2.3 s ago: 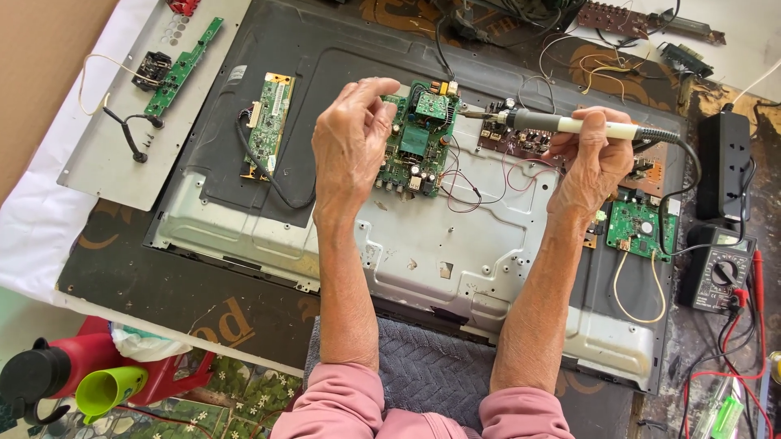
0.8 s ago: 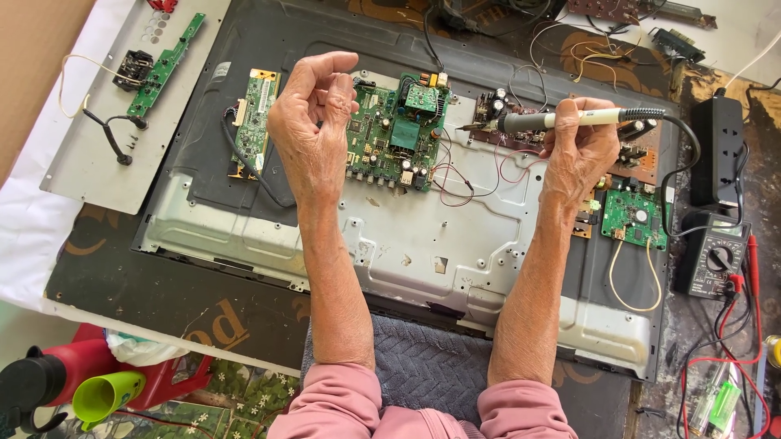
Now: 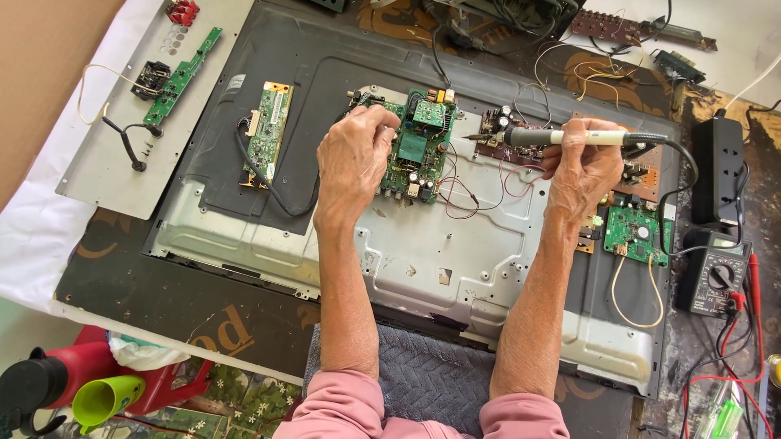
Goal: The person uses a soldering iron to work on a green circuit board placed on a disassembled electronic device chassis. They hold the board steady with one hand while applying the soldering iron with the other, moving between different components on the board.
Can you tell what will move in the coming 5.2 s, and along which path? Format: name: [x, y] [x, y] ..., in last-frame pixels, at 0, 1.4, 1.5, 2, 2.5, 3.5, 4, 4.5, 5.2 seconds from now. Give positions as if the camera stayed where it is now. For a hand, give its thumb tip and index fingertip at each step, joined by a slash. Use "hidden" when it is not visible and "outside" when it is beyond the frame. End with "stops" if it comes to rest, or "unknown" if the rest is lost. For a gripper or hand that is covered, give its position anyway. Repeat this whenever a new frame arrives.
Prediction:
white and grey soldering iron: [556, 137] [527, 140] [525, 141] [524, 140] [530, 144] [538, 140] [524, 139] [516, 140] [531, 127]
left hand: [387, 131]/[397, 129] [386, 158]/[401, 153] [385, 158]/[401, 153] [386, 158]/[400, 154] [387, 158]/[401, 154] [364, 134]/[374, 123] [369, 146]/[390, 141] [380, 154]/[400, 155] [368, 118]/[389, 110]
right hand: [582, 117]/[571, 128] [543, 119]/[536, 128] [540, 120]/[534, 127] [542, 119]/[536, 127] [548, 119]/[541, 130] [557, 120]/[548, 130] [540, 120]/[530, 126] [533, 124]/[524, 128] [548, 118]/[538, 115]

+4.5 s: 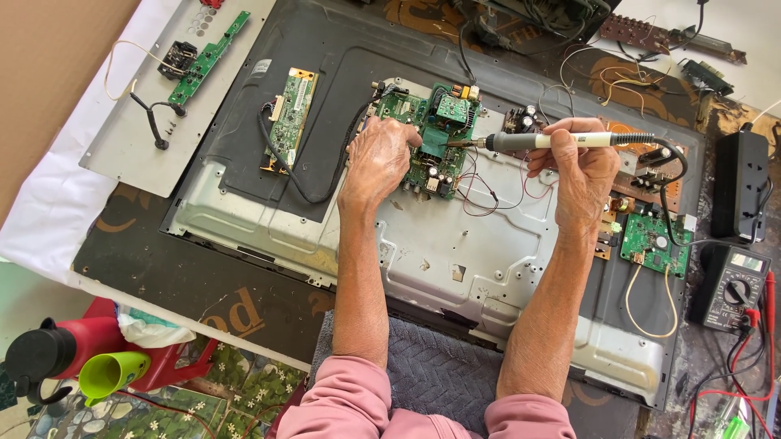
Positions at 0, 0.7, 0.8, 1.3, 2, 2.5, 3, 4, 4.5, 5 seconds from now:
white and grey soldering iron: [543, 141] [559, 129] [556, 128] [552, 130] [610, 128] [645, 137] [637, 138] [622, 133] [658, 152] [651, 149]
left hand: [401, 149]/[420, 151] [393, 112]/[415, 105] [402, 122]/[424, 115] [409, 136]/[432, 116] [373, 75]/[385, 51] [377, 72]/[390, 53] [381, 74]/[395, 56] [371, 75]/[379, 54] stops
right hand: [562, 126]/[551, 130] [579, 120]/[567, 118] [574, 121]/[563, 118] [569, 122]/[559, 120] [642, 125]/[622, 122] [670, 132]/[641, 129] [668, 134]/[641, 127] [672, 136]/[644, 133] [700, 148]/[672, 149] [687, 137]/[664, 140]

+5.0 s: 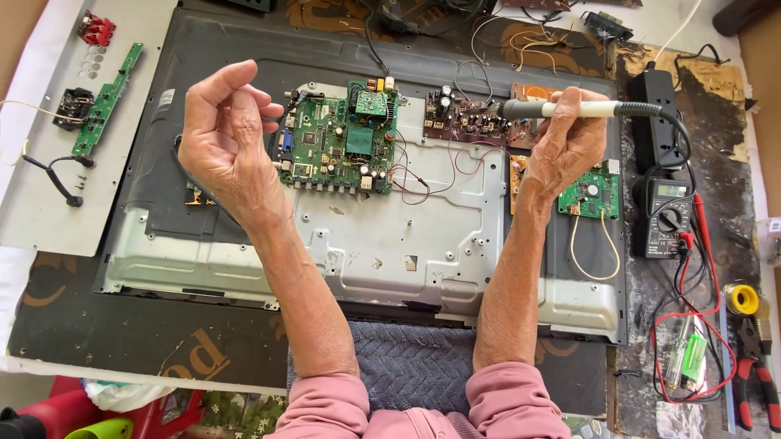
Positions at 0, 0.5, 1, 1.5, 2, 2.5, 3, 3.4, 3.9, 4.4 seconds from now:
white and grey soldering iron: [549, 110] [549, 110] [525, 110] [516, 107] [550, 111] [542, 112] stops
right hand: [575, 93]/[559, 99] [574, 95]/[561, 100] [550, 95]/[534, 103] [539, 93]/[528, 101] [574, 98]/[565, 101] [565, 97]/[555, 101] stops

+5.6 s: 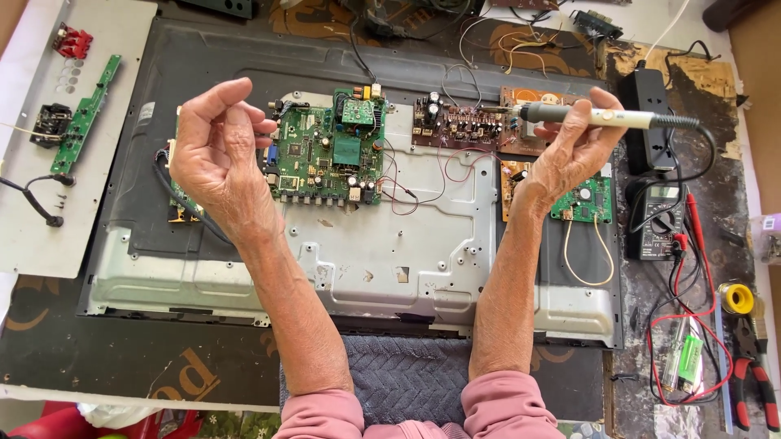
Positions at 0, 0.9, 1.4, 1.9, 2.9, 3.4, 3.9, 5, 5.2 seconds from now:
white and grey soldering iron: [571, 115] [581, 121] [570, 115] [560, 112] [553, 113] [561, 114] [553, 110] stops
right hand: [591, 109]/[597, 97] [596, 111]/[603, 100] [574, 107]/[580, 101] [562, 105]/[568, 102] [559, 98]/[567, 99] [565, 103]/[568, 102] [555, 103]/[562, 102] stops

